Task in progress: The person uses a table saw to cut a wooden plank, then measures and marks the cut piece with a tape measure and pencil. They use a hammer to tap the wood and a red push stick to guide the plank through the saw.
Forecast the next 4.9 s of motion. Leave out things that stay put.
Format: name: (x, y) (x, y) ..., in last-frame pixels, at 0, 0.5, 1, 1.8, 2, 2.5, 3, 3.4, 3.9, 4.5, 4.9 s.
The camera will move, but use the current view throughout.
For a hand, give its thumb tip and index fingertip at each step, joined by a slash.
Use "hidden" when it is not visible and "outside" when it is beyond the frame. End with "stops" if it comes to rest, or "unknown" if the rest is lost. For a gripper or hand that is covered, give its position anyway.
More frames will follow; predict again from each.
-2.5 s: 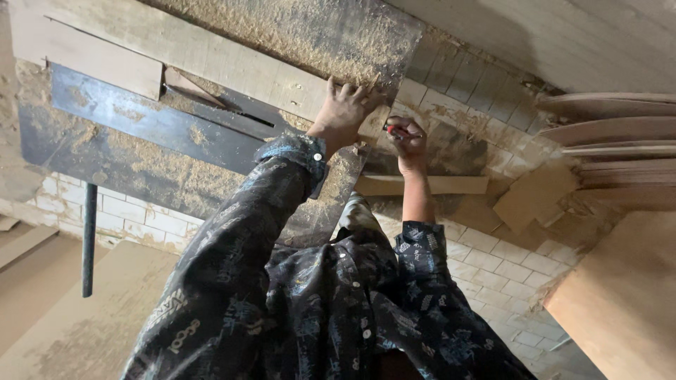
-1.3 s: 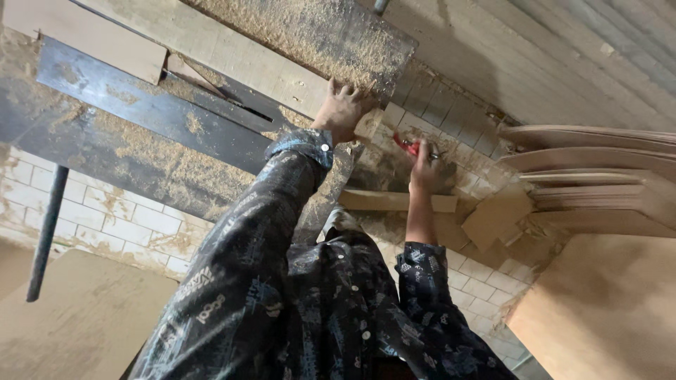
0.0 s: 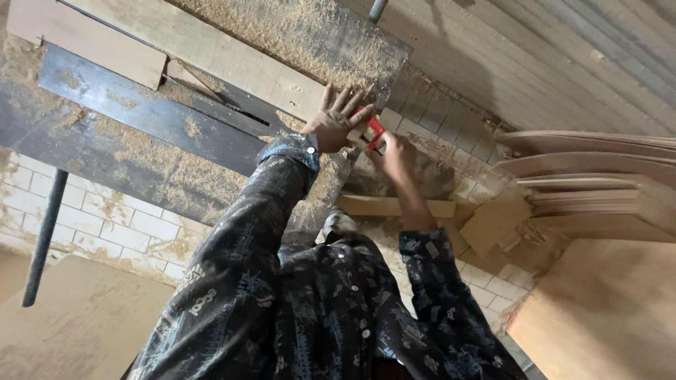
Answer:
red C-clamp: (375, 130) (376, 131) (376, 131) (393, 132) (378, 142) (378, 140) (374, 140) (377, 140) (375, 139) (374, 139) (422, 134)
left hand: (359, 151)/(373, 106) (358, 149)/(373, 104) (359, 149)/(372, 104) (354, 150)/(368, 98) (353, 151)/(372, 102) (347, 148)/(371, 105) (348, 147)/(374, 106) (349, 149)/(374, 108) (349, 147)/(372, 108) (351, 149)/(373, 104) (368, 147)/(373, 90)
right hand: (372, 149)/(382, 145) (372, 149)/(384, 131) (388, 156)/(387, 157) (390, 141)/(394, 137) (378, 145)/(382, 141) (373, 138)/(374, 132) (366, 137)/(368, 128) (371, 140)/(371, 131) (373, 140)/(374, 138) (365, 138)/(370, 130) (420, 131)/(430, 128)

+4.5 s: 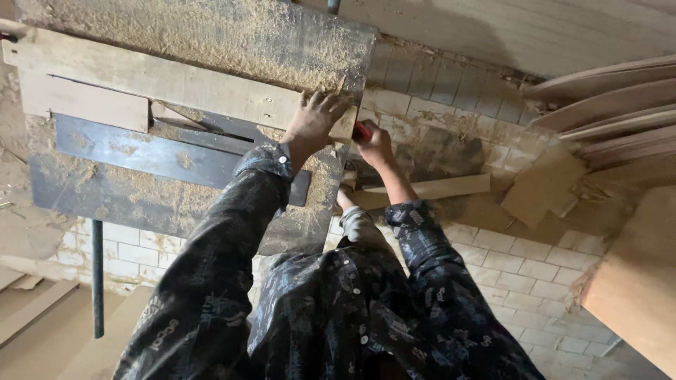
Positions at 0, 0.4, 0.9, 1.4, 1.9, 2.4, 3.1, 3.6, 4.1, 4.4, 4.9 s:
red C-clamp: (362, 131) (401, 116) (340, 107) (341, 107) (340, 106) (339, 107) (385, 134) (366, 128) (368, 130) (364, 131) (353, 128)
left hand: (339, 147)/(349, 96) (353, 142)/(342, 82) (305, 95)/(288, 63) (298, 78)/(292, 65) (286, 77)/(289, 63) (291, 100)/(276, 64) (313, 139)/(306, 99) (321, 141)/(307, 95) stops
right hand: (353, 132)/(356, 123) (398, 114)/(409, 108) (336, 100)/(344, 94) (336, 100)/(346, 94) (336, 100)/(347, 93) (338, 100)/(346, 95) (389, 140)/(386, 126) (369, 134)/(368, 119) (374, 135)/(373, 125) (366, 133)/(363, 125) (364, 124)/(361, 100)

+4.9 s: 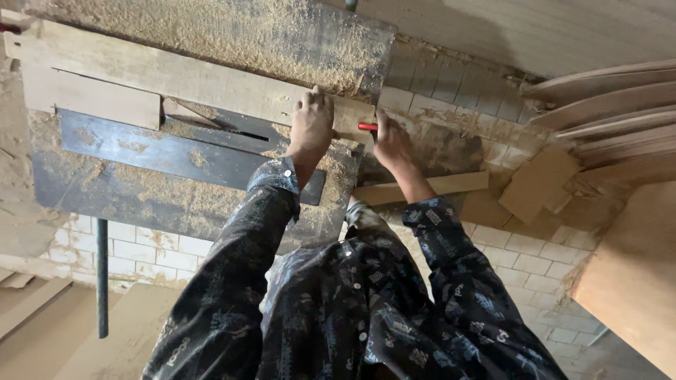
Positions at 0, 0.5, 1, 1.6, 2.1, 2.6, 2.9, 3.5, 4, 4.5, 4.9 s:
left hand: (336, 140)/(324, 96) (345, 142)/(342, 92) (367, 126)/(371, 116) stops
right hand: (379, 123)/(378, 100) (376, 132)/(377, 106) (373, 132)/(376, 108) (346, 135)/(373, 89) (355, 141)/(389, 91) (342, 134)/(368, 91) (346, 133)/(371, 94) stops

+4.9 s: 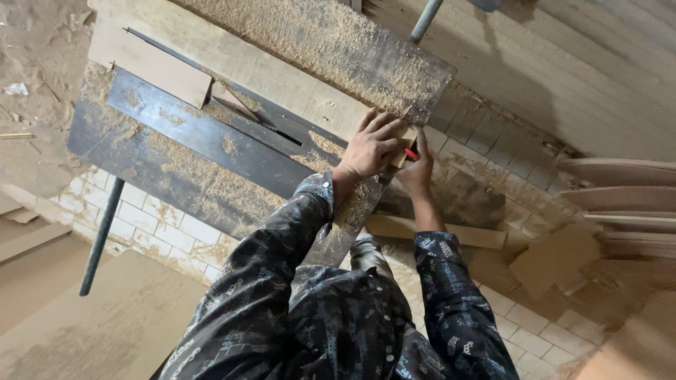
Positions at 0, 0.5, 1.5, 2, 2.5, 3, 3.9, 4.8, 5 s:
right hand: (381, 155)/(412, 122) (406, 149)/(417, 125) (397, 135)/(394, 120) (390, 147)/(385, 136) (388, 155)/(383, 146) (402, 117)/(392, 116) (422, 133)/(406, 124) (406, 109)/(389, 115) (401, 94)/(386, 104)

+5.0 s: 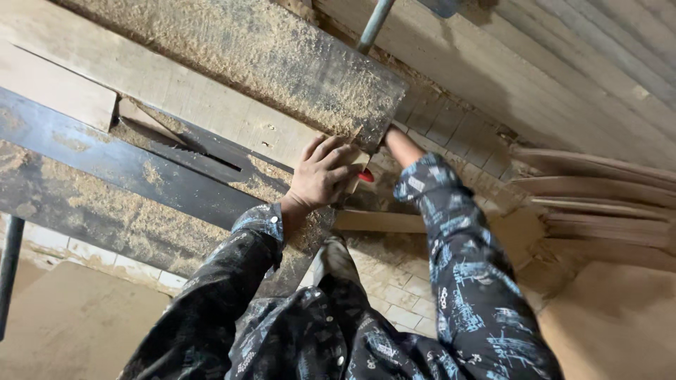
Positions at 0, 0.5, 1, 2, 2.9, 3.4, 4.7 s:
left hand: (352, 177)/(361, 164) (351, 176)/(359, 166) (351, 176)/(358, 167) (326, 221)/(330, 187) outside outside outside
right hand: (352, 103)/(338, 112) (366, 154)/(341, 140) (358, 155)/(341, 140) (336, 254)/(337, 244) (87, 376)/(109, 361) outside outside

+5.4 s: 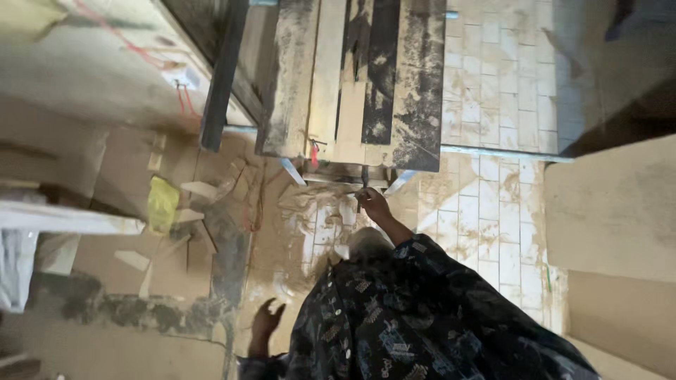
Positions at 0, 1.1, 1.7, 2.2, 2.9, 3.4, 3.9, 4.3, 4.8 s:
teal tape measure with yellow blade: hidden hidden hidden (113, 92) (368, 133) (415, 54) (410, 44) (410, 43) (411, 79)
left hand: (292, 293)/(277, 283) outside unknown
right hand: (348, 185)/(353, 183) (293, 144)/(307, 136) (272, 171)/(285, 170) (260, 164)/(267, 132) (363, 133)/(370, 124) (407, 58)/(424, 68) (402, 47)/(418, 56) (402, 47)/(415, 54) (404, 85)/(417, 93)

